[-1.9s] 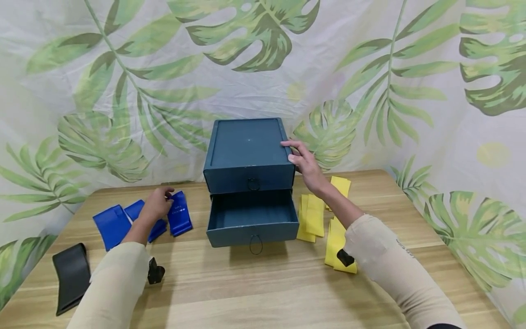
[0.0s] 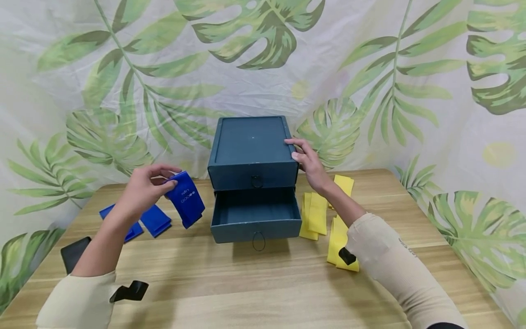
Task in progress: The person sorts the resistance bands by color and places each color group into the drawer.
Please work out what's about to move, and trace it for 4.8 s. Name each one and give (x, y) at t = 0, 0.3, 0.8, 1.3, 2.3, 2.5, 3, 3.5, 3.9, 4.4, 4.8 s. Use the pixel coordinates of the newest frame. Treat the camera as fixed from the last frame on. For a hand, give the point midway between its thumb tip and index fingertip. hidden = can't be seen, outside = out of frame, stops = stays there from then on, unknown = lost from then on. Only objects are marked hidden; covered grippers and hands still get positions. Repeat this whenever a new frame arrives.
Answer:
blue resistance band: (187, 198) (189, 197) (194, 191) (207, 190) (248, 186) (263, 184) (282, 179) (283, 190) (283, 194) (265, 199) (257, 206)
left hand: (171, 176) (172, 173) (174, 166) (185, 165) (232, 161) (245, 159) (263, 155) (273, 167) (273, 178) (254, 187) (244, 194)

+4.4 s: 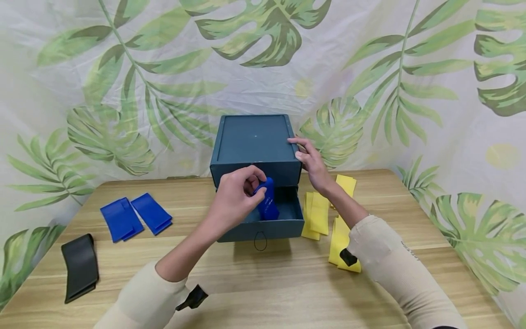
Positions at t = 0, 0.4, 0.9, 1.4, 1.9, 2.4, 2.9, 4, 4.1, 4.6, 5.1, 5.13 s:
blue resistance band: (268, 199) (260, 206) (288, 194) (276, 208) (255, 216) (251, 218) stops
left hand: (257, 187) (247, 194) (277, 178) (258, 196) (230, 204) (189, 183) (154, 188) (137, 194) (137, 193) (135, 198) (137, 195) (138, 194)

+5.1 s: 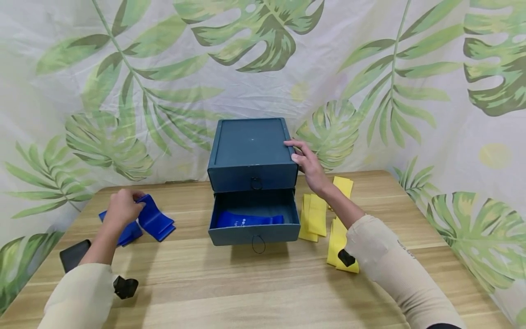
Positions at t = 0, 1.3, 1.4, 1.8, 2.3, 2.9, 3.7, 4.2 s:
blue resistance band: (154, 218) (170, 193) (169, 192) (192, 186) (209, 188) (247, 186) (283, 192) (278, 197)
left hand: (137, 199) (161, 168) (162, 165) (175, 162) (196, 164) (240, 165) (276, 176) (270, 184)

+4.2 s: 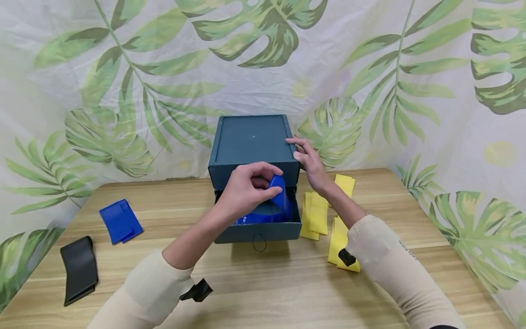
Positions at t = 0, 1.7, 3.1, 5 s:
blue resistance band: (279, 196) (252, 217) stops

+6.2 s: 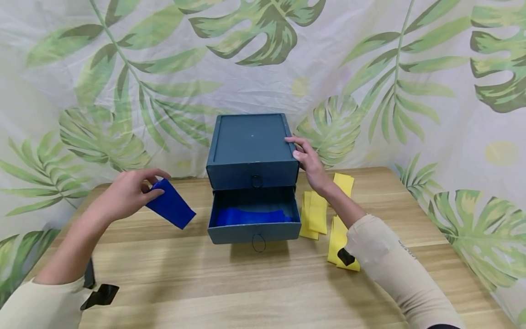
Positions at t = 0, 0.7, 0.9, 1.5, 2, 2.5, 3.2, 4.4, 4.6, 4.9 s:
blue resistance band: (171, 204) (188, 204) (188, 202) (190, 199) (194, 196) (220, 189) (265, 187) (250, 212) stops
left hand: (160, 185) (175, 185) (176, 183) (180, 178) (185, 175) (210, 168) (258, 166) (239, 198) (230, 201) (223, 202)

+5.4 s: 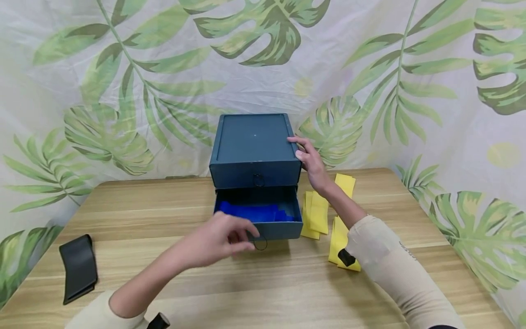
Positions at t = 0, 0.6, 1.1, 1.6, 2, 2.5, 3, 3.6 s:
teal drawer with loop handle: (256, 220) (257, 220) (257, 205) (258, 195) stops
left hand: (246, 239) (249, 253) (251, 232) (250, 213) (235, 170) (219, 147) stops
right hand: (283, 147) (283, 146) (283, 146) (283, 147) (283, 147) (283, 146) (283, 144) (285, 167)

